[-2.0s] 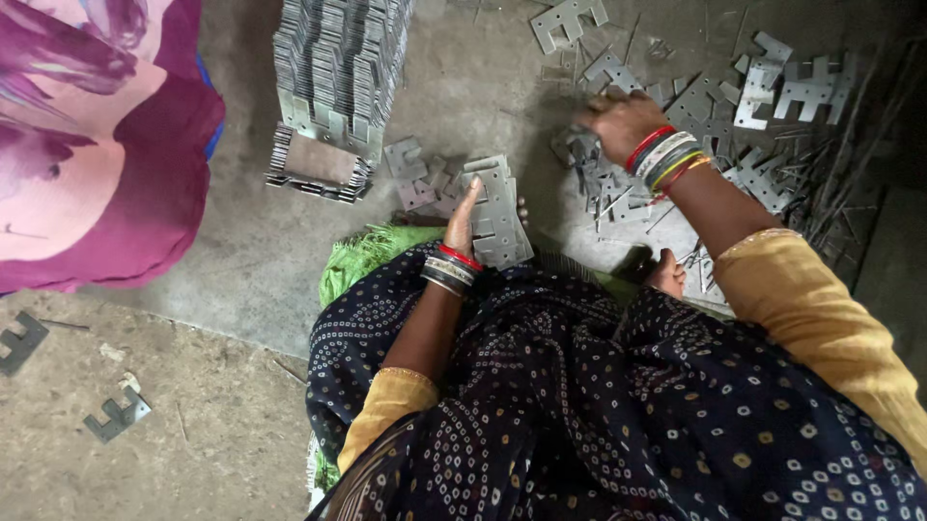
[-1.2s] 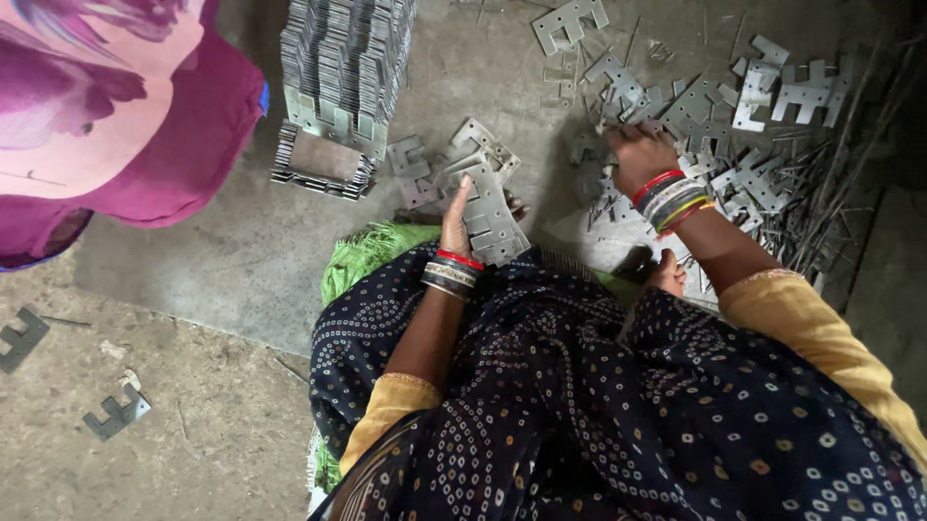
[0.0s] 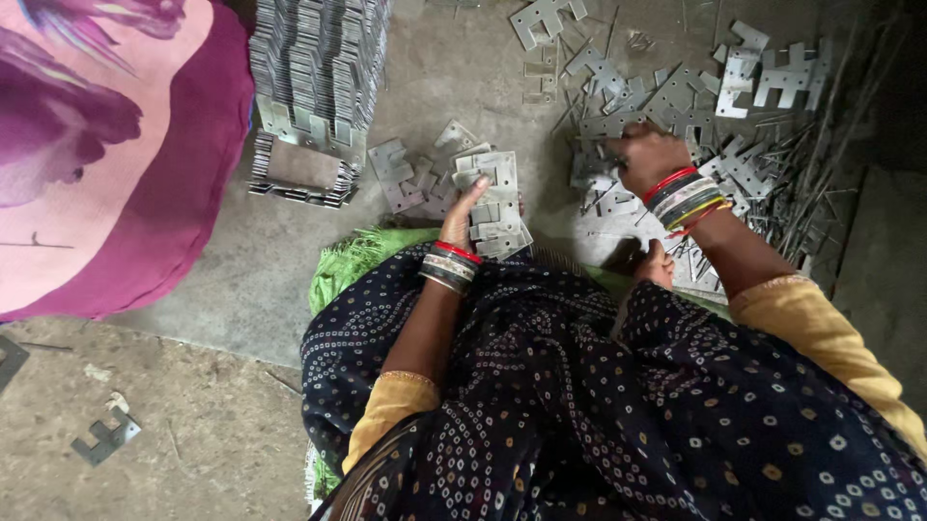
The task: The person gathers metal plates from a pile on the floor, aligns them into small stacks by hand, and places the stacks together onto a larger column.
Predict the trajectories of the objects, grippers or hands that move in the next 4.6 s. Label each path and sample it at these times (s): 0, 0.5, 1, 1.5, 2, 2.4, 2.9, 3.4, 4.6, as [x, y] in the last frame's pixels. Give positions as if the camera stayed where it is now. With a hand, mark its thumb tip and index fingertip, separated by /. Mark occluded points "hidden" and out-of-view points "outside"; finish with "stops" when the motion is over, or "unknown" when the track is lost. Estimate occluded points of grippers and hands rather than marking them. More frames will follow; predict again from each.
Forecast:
small stack of E-shaped metal plates: [495, 205] [512, 204] [510, 206] [518, 210] [510, 206] [501, 209] [494, 210] [494, 210] [498, 217]
E-shaped metal plate: hidden [607, 170] [605, 160] [536, 196] hidden hidden hidden hidden hidden
E-shaped metal plate: hidden hidden hidden [599, 176] [563, 171] [493, 191] hidden hidden hidden
E-shaped metal plate: hidden hidden hidden hidden hidden hidden [599, 163] [580, 165] [506, 207]
left hand: [480, 181]/[497, 178] [485, 172]/[506, 171] [495, 180]/[516, 182] [498, 192]/[514, 189] [499, 191]/[512, 186] [473, 189]/[499, 186] [465, 189]/[487, 187] [466, 188]/[494, 186] [483, 206]/[492, 202]
right hand: [614, 170]/[607, 149] [616, 191]/[605, 160] [638, 147]/[616, 132] [593, 201]/[618, 197] [587, 182]/[579, 174] [578, 168]/[584, 137] [605, 177]/[606, 147] [598, 190]/[603, 152] [570, 167]/[590, 129]

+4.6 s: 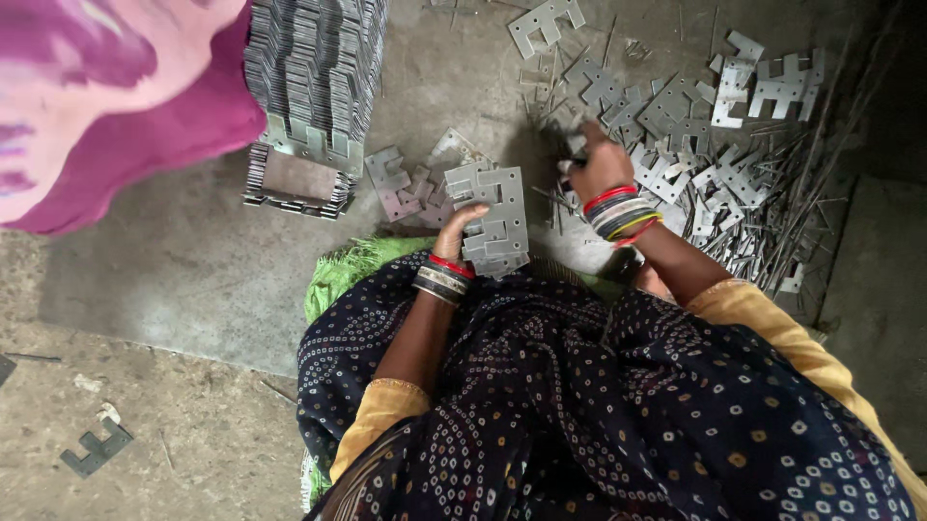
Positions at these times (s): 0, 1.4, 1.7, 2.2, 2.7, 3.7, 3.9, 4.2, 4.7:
small stack of E-shaped metal plates: [492, 220] [476, 208] [472, 215] [466, 208] [480, 206] [464, 202] [466, 202] [469, 203] [456, 197]
E-shaped metal plate: [591, 78] [558, 107] [462, 193] hidden hidden hidden hidden hidden hidden
E-shaped metal plate: [546, 23] [546, 23] [546, 23] [561, 78] [484, 189] hidden hidden hidden hidden
left hand: [477, 208]/[487, 205] [458, 199]/[469, 190] [450, 200]/[469, 194] [441, 194]/[472, 191] [455, 199]/[468, 191] [443, 196]/[469, 187] [445, 192]/[459, 182] [438, 192]/[460, 183] [440, 186]/[457, 175]
right hand: [565, 168]/[584, 130] [578, 115]/[577, 93] [558, 66]/[551, 31] [585, 92]/[564, 57] [534, 107]/[539, 85] [554, 69]/[543, 57] [594, 92]/[577, 77] [551, 121]/[540, 90] [573, 144]/[547, 122]

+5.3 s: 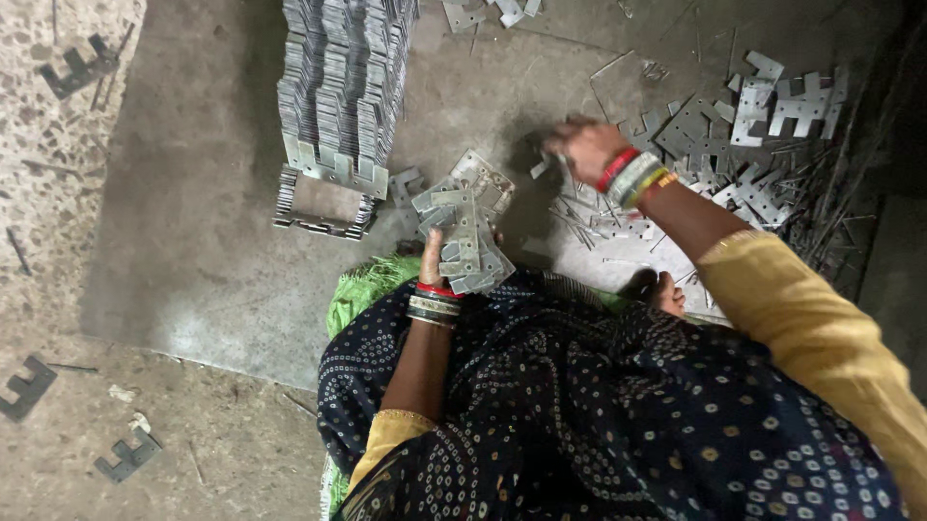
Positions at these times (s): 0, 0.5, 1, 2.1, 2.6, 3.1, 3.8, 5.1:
small stack of E-shaped metal plates: [466, 240] [484, 239] [474, 240] [579, 224] [564, 220] [555, 223] [553, 211] [295, 143]
left hand: [431, 229]/[472, 217] [450, 226]/[491, 219] [444, 223]/[481, 214] [557, 255]/[571, 211] [535, 181]/[530, 151] [516, 170]/[536, 145] [528, 208]/[535, 165] [253, 136]/[205, 92]
right hand: [575, 161]/[552, 149] [615, 190]/[589, 189] [630, 188]/[607, 185] [571, 253]/[589, 204] [561, 250]/[586, 187] [562, 253]/[587, 182] [554, 239]/[569, 191] [364, 193]/[366, 131]

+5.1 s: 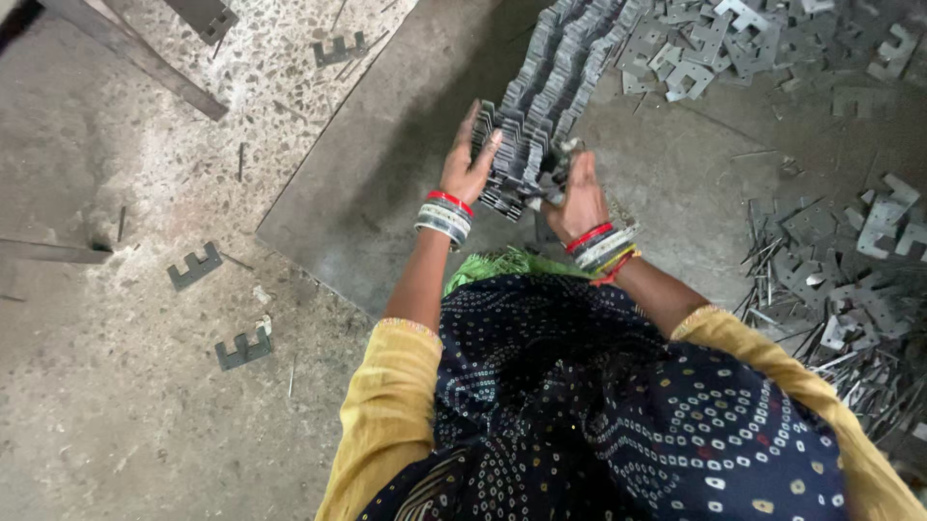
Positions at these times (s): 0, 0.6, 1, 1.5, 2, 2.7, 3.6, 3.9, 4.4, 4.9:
small stack of E-shaped metal plates: [516, 151] [505, 164] [504, 170] [506, 169] hidden hidden hidden hidden hidden hidden
long column of stacked metal plates: [568, 61] [568, 61] [568, 61] [568, 61] [568, 61] [570, 20] outside outside [541, 72] [541, 72]
left hand: [497, 135]/[474, 100] [482, 122]/[483, 99] [488, 110]/[480, 129] [493, 101]/[492, 95] [494, 13]/[491, 20] outside outside outside outside [493, 6]/[484, 27]
right hand: [545, 203]/[568, 157] [521, 213]/[545, 160] [529, 219]/[544, 153] [500, 212]/[560, 144] [594, 87]/[637, 83] [577, 13]/outside outside outside outside [617, 88]/[631, 52]

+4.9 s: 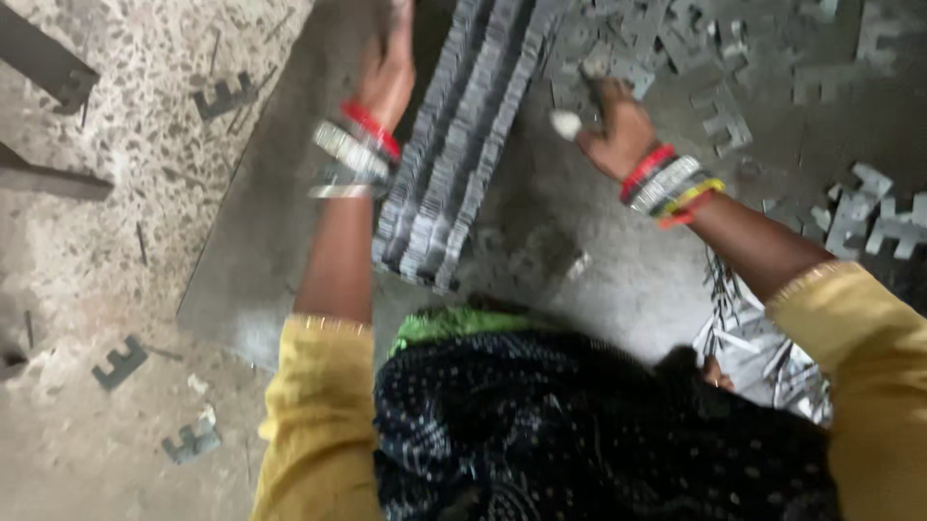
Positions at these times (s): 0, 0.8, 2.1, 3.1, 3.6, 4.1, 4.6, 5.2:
thin stack of E-shaped metal plates: hidden hidden hidden [587, 177] [621, 208] [709, 285] [678, 264] [605, 261]
E-shaped metal plate: hidden hidden hidden [666, 251] [693, 268] [782, 285] [678, 264] hidden
left hand: [408, 46]/[404, 67] [503, 472]/[498, 455] outside [568, 181]/[579, 147] [621, 221]/[607, 195] [713, 293]/[710, 263] [659, 239]/[691, 242] [607, 228]/[619, 243]
right hand: [581, 129]/[593, 83] [639, 365]/[617, 333] outside [646, 279]/[658, 246] [705, 272]/[714, 259] [803, 294]/[816, 276] [774, 260]/[780, 233] [707, 307]/[700, 276]

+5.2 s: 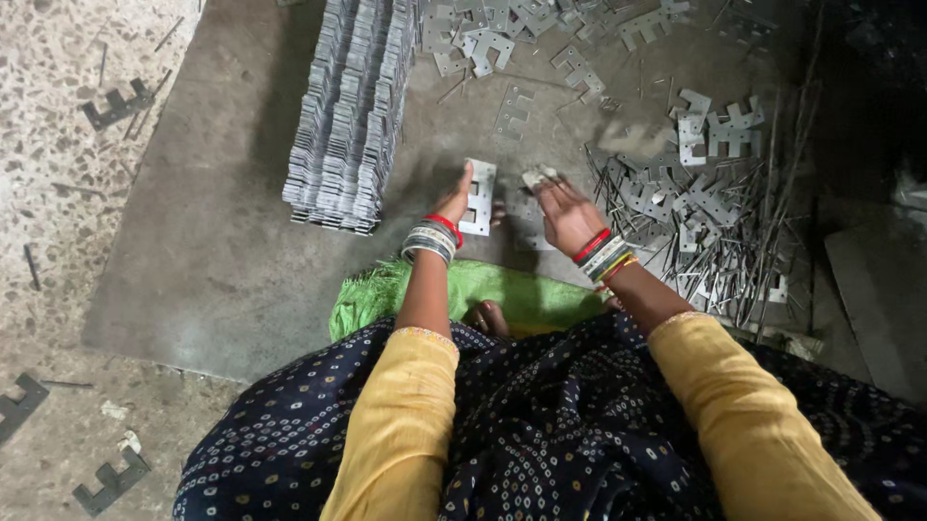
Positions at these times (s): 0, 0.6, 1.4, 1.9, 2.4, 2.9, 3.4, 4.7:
thin stack of E-shaped metal plates: [477, 197] [456, 199] [478, 201] [481, 200] [476, 178] [494, 188] [541, 203] [550, 197]
stained E-shaped metal plate: [529, 220] [513, 195] [500, 193] [482, 198] hidden hidden hidden hidden
E-shaped metal plate: [513, 113] [513, 113] [513, 113] [513, 113] [506, 118] [541, 182] [546, 201] hidden
E-shaped metal plate: hidden [636, 148] [636, 148] [636, 148] [643, 154] [650, 159] [656, 165] [626, 144]
left hand: [470, 166]/[486, 181] [453, 174]/[471, 187] [457, 176]/[484, 188] [448, 170]/[493, 184] [445, 153]/[476, 160] [475, 159]/[511, 175] [528, 170]/[552, 188] [540, 160]/[559, 179]
right hand: [551, 207]/[539, 181] [518, 199]/[522, 191] [529, 201]/[526, 184] [560, 190]/[560, 171] [511, 132]/[526, 111] [553, 220]/[556, 209] [662, 189]/[669, 167] [624, 176]/[622, 165]

